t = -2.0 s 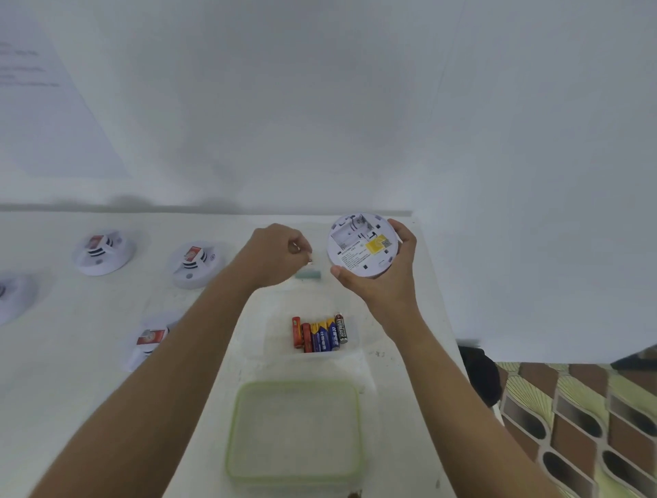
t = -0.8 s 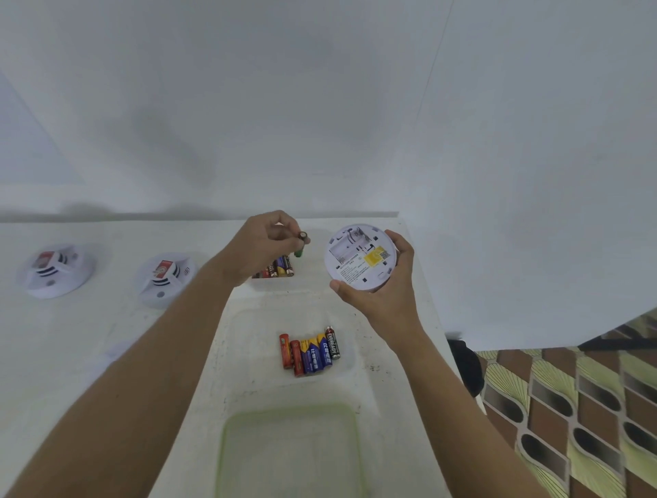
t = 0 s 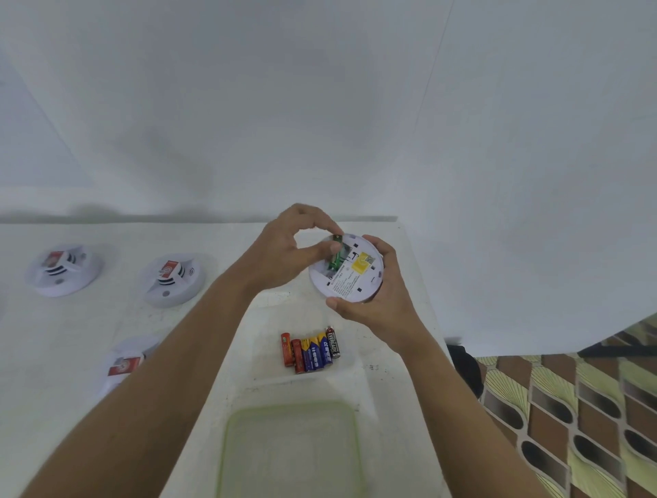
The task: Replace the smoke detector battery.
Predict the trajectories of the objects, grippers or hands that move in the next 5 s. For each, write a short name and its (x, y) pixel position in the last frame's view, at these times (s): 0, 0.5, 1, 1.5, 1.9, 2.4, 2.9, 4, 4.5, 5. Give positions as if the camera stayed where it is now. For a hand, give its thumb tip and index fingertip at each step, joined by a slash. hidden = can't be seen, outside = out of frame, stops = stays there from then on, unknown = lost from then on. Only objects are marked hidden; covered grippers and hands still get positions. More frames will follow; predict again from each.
white round smoke detector: (347, 268) (351, 265) (355, 266) (358, 264) (360, 268) (361, 262) (360, 269) (318, 339) (203, 384) (123, 414)
green AA battery: (337, 257) (340, 262) (347, 261) (350, 257) (352, 261) (353, 255) (351, 263) (307, 329) (191, 374) (110, 405)
black AA battery: hidden hidden hidden hidden (314, 241) (346, 249) (341, 259) (298, 323) (178, 371) (93, 404)
white plastic mounting plate: hidden hidden hidden hidden hidden hidden hidden outside (73, 470) outside
left hand: (337, 242)/(342, 231) (333, 256)/(346, 245) (291, 260)/(305, 253) (292, 270)/(298, 270) (314, 222)/(320, 219) (337, 255)/(339, 246) (338, 273)/(337, 261) (252, 325)/(256, 309) (118, 453)/(112, 421) outside/(77, 446)
right hand: (331, 305)/(358, 246) (336, 301)/(359, 242) (341, 303)/(364, 245) (343, 300)/(370, 246) (343, 300)/(373, 248) (342, 292)/(373, 243) (349, 307)/(371, 246) (306, 394)/(334, 309) (191, 452)/(221, 351) (107, 491)/(136, 374)

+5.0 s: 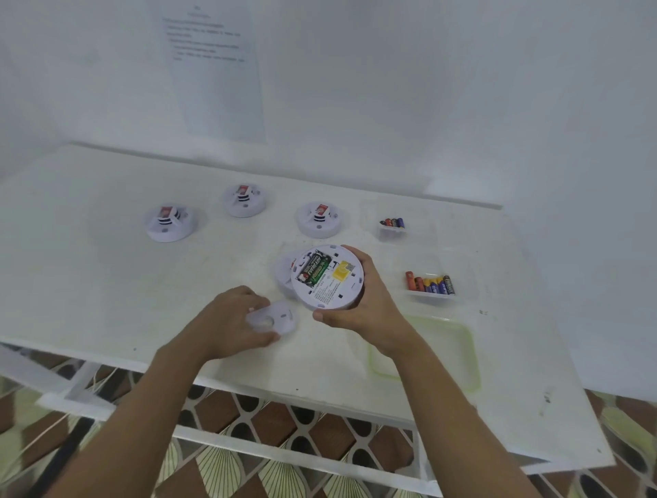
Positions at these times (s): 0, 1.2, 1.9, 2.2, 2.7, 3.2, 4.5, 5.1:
white round smoke detector: (327, 277) (306, 290) (311, 292) (313, 286) (285, 263) (276, 269) (275, 274) (255, 269)
white plastic mounting plate: (271, 318) (292, 288) (301, 291) (304, 284) hidden hidden hidden hidden
left hand: (281, 336)/(268, 307) (301, 304)/(311, 260) (303, 308)/(316, 262) (300, 300)/(308, 261) (264, 267)/(258, 243) (287, 288)/(263, 245) (283, 290)/(260, 248) (254, 292)/(227, 239)
right hand: (317, 320)/(334, 256) (306, 333)/(299, 261) (319, 330)/(303, 260) (319, 325)/(303, 254) (315, 255)/(304, 243) (297, 271)/(300, 239) (295, 277)/(298, 248) (273, 275)/(279, 242)

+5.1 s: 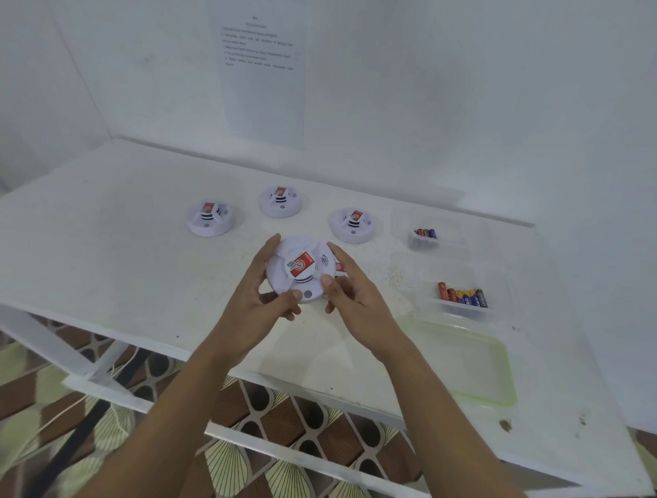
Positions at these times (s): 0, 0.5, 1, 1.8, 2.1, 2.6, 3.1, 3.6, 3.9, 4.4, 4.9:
white round smoke detector: (301, 268) (272, 257) (281, 242) (294, 224) (287, 229) (268, 235) (260, 241) (257, 254) stops
left hand: (300, 290)/(278, 237) (265, 273)/(248, 232) (274, 258)/(261, 216) (291, 235)/(275, 198) (281, 240)/(259, 216) (262, 245)/(244, 225) (249, 248)/(237, 228) (244, 256)/(242, 251) (206, 247)/(203, 239) (182, 246)/(175, 239) (179, 245)/(174, 236)
right hand: (320, 275)/(325, 244) (292, 267)/(300, 234) (299, 251)/(307, 221) (315, 231)/(317, 206) (305, 238)/(308, 214) (276, 245)/(289, 214) (265, 250)/(280, 225) (252, 255)/(268, 250) (257, 241)/(273, 221) (254, 207)/(276, 180) (252, 214)/(282, 195)

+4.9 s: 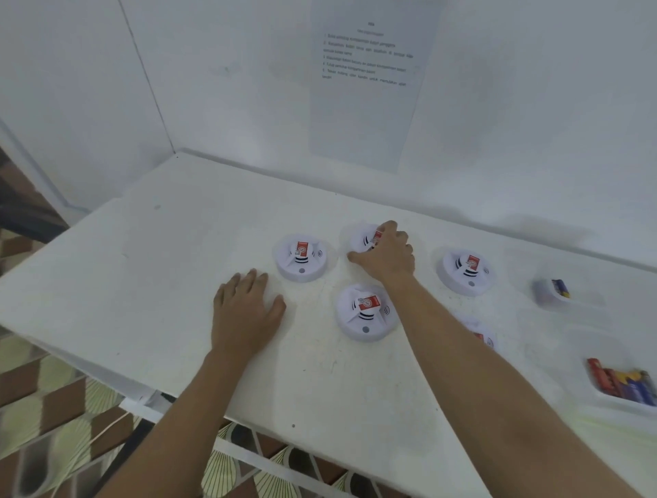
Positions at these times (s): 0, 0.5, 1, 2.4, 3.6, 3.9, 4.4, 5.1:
white round smoke detector: (370, 242) (367, 271) (430, 327) (588, 404) (602, 430) (636, 456) outside outside
white plastic mounting plate: hidden hidden (437, 326) (530, 412) (494, 432) stops
black AA battery: hidden hidden hidden (648, 437) outside outside outside outside
red AA battery: hidden hidden hidden (626, 428) (614, 469) (633, 468) outside outside
left hand: (278, 299)/(263, 280) (312, 300)/(319, 289) (407, 323)/(412, 311) (537, 439)/(498, 393) (595, 444)/(618, 404) (628, 432)/(622, 416) outside outside
right hand: (349, 255)/(381, 232) (346, 274)/(384, 245) (428, 376)/(437, 301) (595, 471)/(612, 382) outside outside outside outside

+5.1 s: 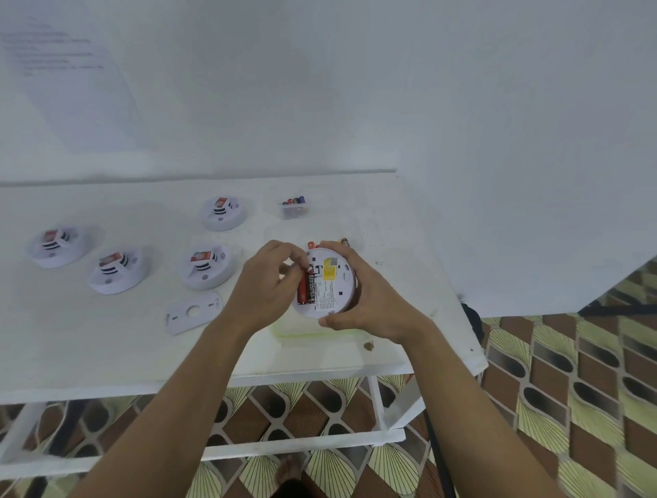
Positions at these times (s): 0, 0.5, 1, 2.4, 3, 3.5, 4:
white round smoke detector: (323, 281) (325, 250) (333, 207) (327, 212) (327, 215) (335, 206) (339, 197)
black AA battery: (311, 284) (312, 249) (304, 204) (290, 258) stops
red AA battery: (302, 289) (305, 257) (318, 206) (309, 219) (305, 217) (300, 203) (301, 255)
left hand: (296, 261)/(310, 266) (304, 230)/(307, 232) (304, 199)/(295, 191) (307, 226)/(316, 218) (303, 218)/(312, 207) (284, 192)/(291, 185) (316, 230)/(312, 235)
right hand: (323, 323)/(320, 249) (324, 285)/(325, 220) (325, 240)/(339, 186) (325, 244)/(326, 190) (322, 245)/(329, 194) (325, 237)/(341, 186) (328, 225)/(349, 178)

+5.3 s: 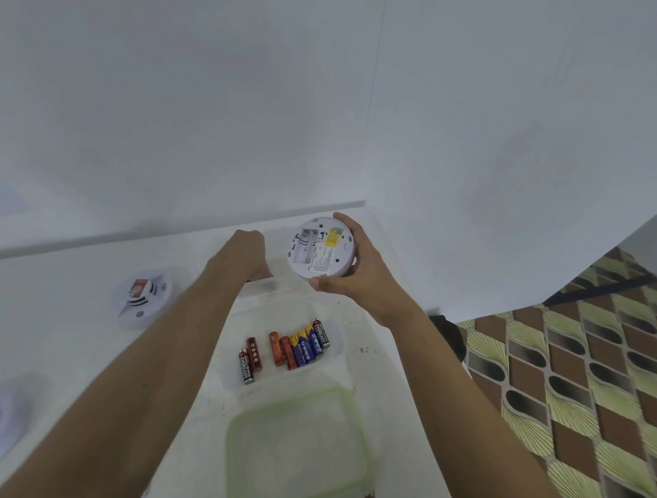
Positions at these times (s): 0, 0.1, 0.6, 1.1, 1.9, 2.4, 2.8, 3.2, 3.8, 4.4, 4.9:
white round smoke detector: (320, 249) (322, 249) (328, 249) (319, 253) (311, 254) (314, 253) (314, 259) (323, 256) (309, 255) (279, 273) (214, 303)
blue and yellow AA battery: hidden hidden (279, 240) (302, 251) (300, 255) (304, 252) (303, 259) (311, 255) (295, 254) (262, 273) (192, 303)
black AA battery: hidden hidden hidden hidden hidden hidden hidden (292, 248) (286, 253) (256, 269) (188, 299)
left hand: (265, 281)/(253, 266) (262, 277)/(254, 266) (273, 231)/(276, 223) (296, 232)/(298, 227) (247, 233)/(256, 233) (253, 279)/(245, 267) (273, 257)/(266, 267) (279, 240)/(288, 246) (289, 265)/(284, 255) (258, 278)/(259, 265) (163, 309)/(176, 294)
right hand: (314, 285)/(331, 223) (315, 284)/(332, 222) (321, 284)/(337, 223) (314, 291)/(324, 227) (309, 290)/(316, 227) (313, 290)/(321, 227) (310, 295)/(321, 231) (315, 290)/(331, 231) (305, 292)/(313, 228) (270, 317)/(284, 242) (200, 353)/(223, 273)

